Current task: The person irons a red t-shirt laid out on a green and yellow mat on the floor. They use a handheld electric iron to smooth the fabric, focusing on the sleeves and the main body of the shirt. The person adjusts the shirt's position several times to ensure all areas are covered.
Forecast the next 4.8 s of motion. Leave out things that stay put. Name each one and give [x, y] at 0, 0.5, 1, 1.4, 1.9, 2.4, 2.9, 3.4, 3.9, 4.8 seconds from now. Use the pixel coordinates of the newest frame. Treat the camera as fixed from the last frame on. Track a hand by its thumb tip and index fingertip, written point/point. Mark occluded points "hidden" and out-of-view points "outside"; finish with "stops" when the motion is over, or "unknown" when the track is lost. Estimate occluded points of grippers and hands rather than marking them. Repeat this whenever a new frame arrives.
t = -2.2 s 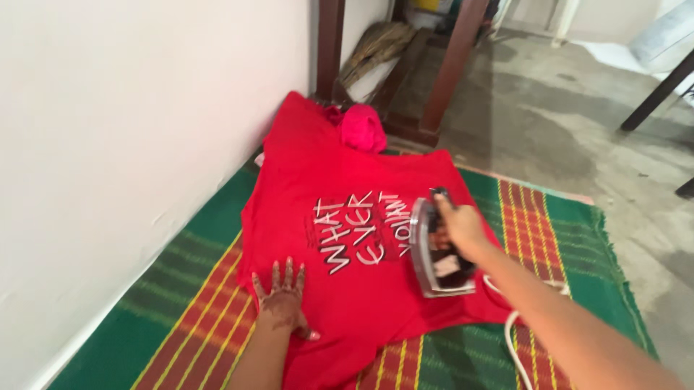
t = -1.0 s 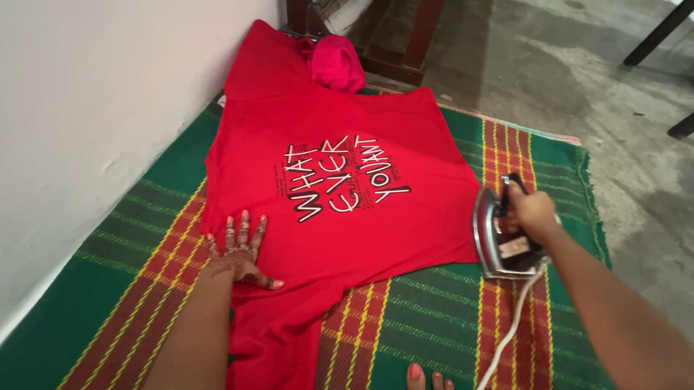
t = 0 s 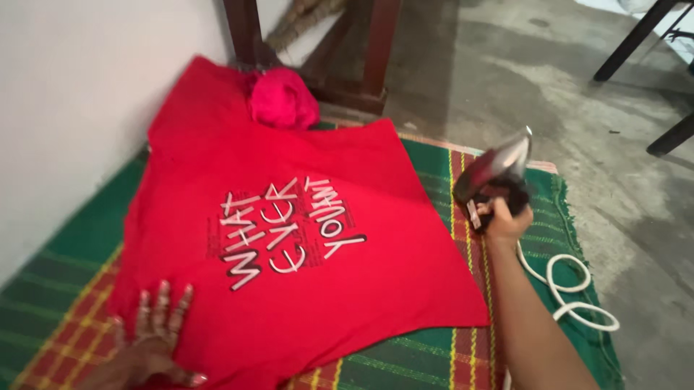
red printed t-shirt: [282, 233] [292, 236] [312, 230] [328, 177] [303, 182] [281, 198] [277, 220] [271, 217] [271, 221] [301, 204]
left hand: [200, 382]/[185, 288] [214, 340]/[174, 280] [163, 195]/[130, 184] [154, 111]/[147, 104] [202, 204]/[155, 186] outside/[239, 352] outside outside outside [319, 318]/[315, 308]
right hand: [497, 198]/[496, 191] [442, 252]/[485, 249] [412, 171]/[445, 173] [440, 141]/[453, 138] [328, 264]/[346, 249] [289, 322]/[295, 308] outside outside outside [468, 324]/[450, 298]

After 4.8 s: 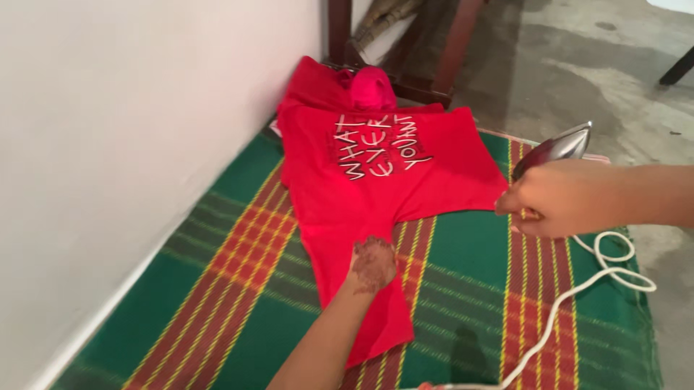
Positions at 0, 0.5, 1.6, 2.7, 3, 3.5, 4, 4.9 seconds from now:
red printed t-shirt: [377, 171] [367, 171] [381, 193] [362, 174] [365, 167] [359, 163] [368, 173] [367, 179]
left hand: [391, 259]/[387, 253] [402, 237]/[391, 216] [288, 181]/[272, 183] [294, 181]/[284, 170] [293, 234]/[274, 214] [298, 282]/[281, 252] [277, 281]/[261, 262] [336, 277]/[326, 247]
right hand: [533, 226]/[518, 217] [505, 212]/[494, 197] [458, 230]/[453, 202] [463, 227]/[459, 199] [460, 221]/[471, 205] [354, 293]/[367, 271] [359, 333]/[377, 345] [397, 225]/[399, 214]

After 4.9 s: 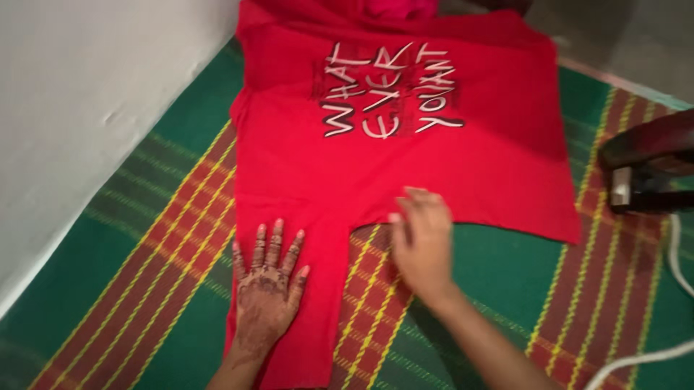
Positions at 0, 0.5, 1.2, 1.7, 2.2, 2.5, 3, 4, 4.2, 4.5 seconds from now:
black and chrome electric iron: [651, 165] [651, 165] [651, 165] [687, 116] [611, 145] [445, 118] [474, 152] [630, 275] [479, 236] [335, 159]
red printed t-shirt: [380, 130] [382, 150] [375, 125] stops
left hand: [307, 269]/[299, 230] [272, 284]/[262, 243] [387, 204]/[386, 163] [367, 193]/[356, 163] [360, 191]/[353, 161] [346, 178]/[338, 148] [346, 180]/[337, 148] [327, 182]/[321, 150] [299, 189]/[288, 155] [290, 189]/[276, 153]
right hand: [396, 218]/[402, 203] outside/[244, 384] [639, 212]/[673, 202] [687, 140]/[678, 145] [677, 115]/[658, 116] [450, 78]/[447, 107] [475, 107]/[478, 134] [633, 211]/[636, 241] [491, 173]/[500, 201] [330, 116]/[344, 141]

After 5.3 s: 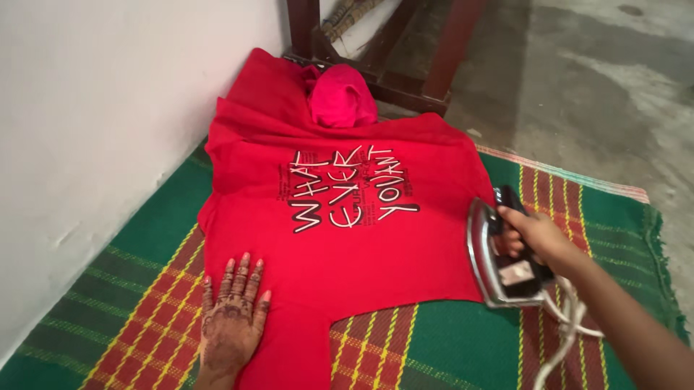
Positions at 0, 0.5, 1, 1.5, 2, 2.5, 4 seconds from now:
black and chrome electric iron: [507, 251] [605, 344] outside [239, 374] outside outside outside
left hand: [268, 294]/[257, 259] [259, 311]/[248, 275] outside/[216, 357] [238, 276]/[250, 260] [262, 228]/[261, 225] [259, 274]/[248, 239] [231, 304]/[217, 271]
right hand: [500, 207]/[515, 229] [586, 284]/[592, 308] [386, 361]/outside [216, 320]/[234, 345] [219, 375]/outside outside outside

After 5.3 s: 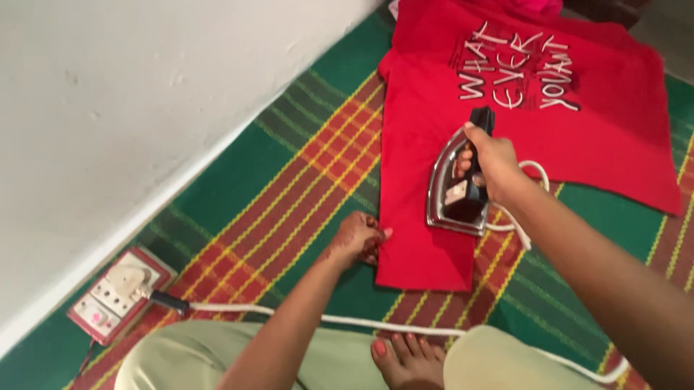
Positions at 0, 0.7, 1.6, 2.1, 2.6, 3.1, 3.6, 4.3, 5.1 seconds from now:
black and chrome electric iron: [461, 179] [455, 203] [439, 216] [414, 99] [395, 141] [402, 135] [440, 135] [441, 216] [445, 193]
left hand: [397, 235]/[379, 238] [387, 263]/[388, 243] [376, 197]/[370, 171] [379, 111]/[395, 100] [379, 109]/[391, 97] [378, 114]/[390, 100] [377, 116]/[386, 104] [401, 171]/[387, 117] [385, 204]/[388, 155]
right hand: [466, 128]/[470, 146] [455, 155]/[459, 179] [435, 200]/[446, 220] [421, 80]/[429, 101] [407, 133]/[412, 154] [409, 129]/[410, 156] [439, 119]/[444, 141] [438, 189]/[441, 211] [445, 156]/[453, 183]

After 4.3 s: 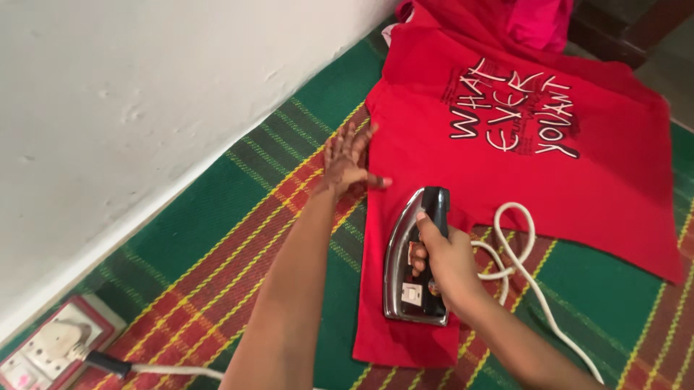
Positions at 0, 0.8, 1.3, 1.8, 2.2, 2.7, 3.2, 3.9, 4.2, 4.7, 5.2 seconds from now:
black and chrome electric iron: [418, 258] [425, 228] [462, 177] [532, 184] [603, 213] outside outside outside hidden hidden hidden
left hand: [388, 188]/[376, 129] [369, 223]/[375, 170] [368, 218]/[372, 158] [359, 206]/[365, 163] [355, 202]/[362, 164] [348, 219]/[361, 163] [350, 220]/[362, 167] [355, 231]/[351, 170] [350, 229]/[330, 200] [375, 227]/[359, 231] [375, 227]/[360, 232]
right hand: [421, 216]/[424, 241] [432, 180]/[439, 209] [457, 133]/[465, 159] [540, 138]/[543, 163] [616, 168]/[621, 189] outside outside [479, 246]/[519, 224] [339, 330]/[360, 302] [344, 341]/[345, 331] [346, 353]/[347, 341]

